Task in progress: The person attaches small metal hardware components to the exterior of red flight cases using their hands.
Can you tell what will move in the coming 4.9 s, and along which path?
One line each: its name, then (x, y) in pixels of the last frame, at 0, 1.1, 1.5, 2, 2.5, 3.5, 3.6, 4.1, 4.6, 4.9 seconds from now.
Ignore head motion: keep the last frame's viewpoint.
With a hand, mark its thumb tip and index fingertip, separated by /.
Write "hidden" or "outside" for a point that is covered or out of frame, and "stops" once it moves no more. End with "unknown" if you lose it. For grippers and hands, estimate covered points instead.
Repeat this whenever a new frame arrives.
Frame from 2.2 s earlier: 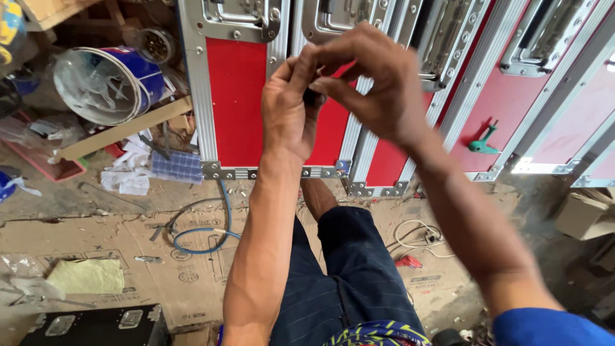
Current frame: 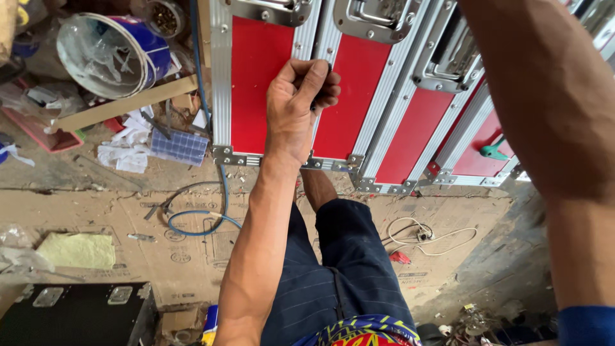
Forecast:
handful of small black fasteners: (321, 88) (324, 98) (333, 102) (329, 95) (322, 88) (315, 87) (315, 87) (316, 90) stops
left hand: (319, 66)/(324, 70) (325, 69)/(331, 89) (356, 88)/(356, 110) (346, 87)/(355, 77) (331, 86)/(349, 67) (339, 81)/(344, 69) (338, 80)/(344, 67) (344, 84)/(348, 74) (341, 88)/(344, 77) (339, 86)/(345, 78)

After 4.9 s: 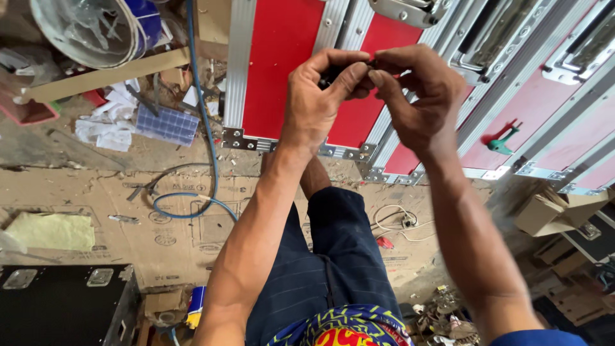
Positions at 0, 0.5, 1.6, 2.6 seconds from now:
handful of small black fasteners: (332, 75) (335, 83) (299, 66) (302, 46)
left hand: (361, 68)/(366, 60) (366, 72)/(370, 64) (310, 50)/(324, 25) (329, 27)/(335, 23)
right hand: (383, 69)/(383, 62) (377, 72)/(379, 68) (385, 2)/(391, 7) outside

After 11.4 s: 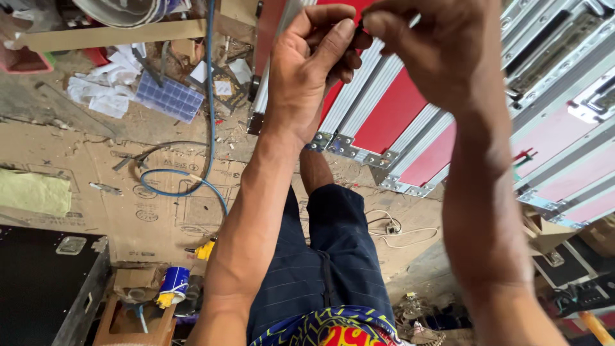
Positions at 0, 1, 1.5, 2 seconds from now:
handful of small black fasteners: (344, 43) (329, 53) (337, 64) (337, 63)
left hand: (348, 24)/(351, 13) (319, 33)/(349, 10) (339, 25)/(367, 20) (339, 19)/(352, 34)
right hand: (380, 17)/(382, 19) outside unknown

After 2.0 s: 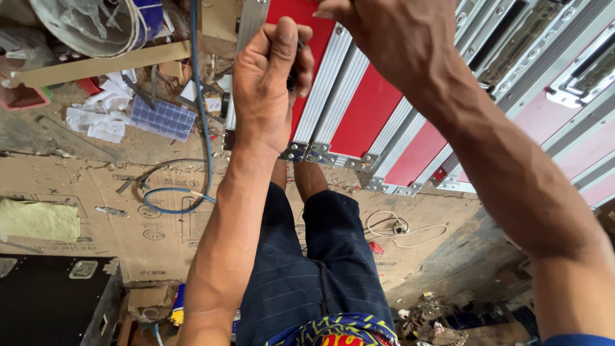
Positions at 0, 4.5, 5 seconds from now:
handful of small black fasteners: (293, 73) (286, 97) (273, 109)
left hand: (286, 31)/(306, 44) (282, 72)/(301, 61) (273, 82)/(291, 70)
right hand: (331, 12)/(349, 1) outside unknown

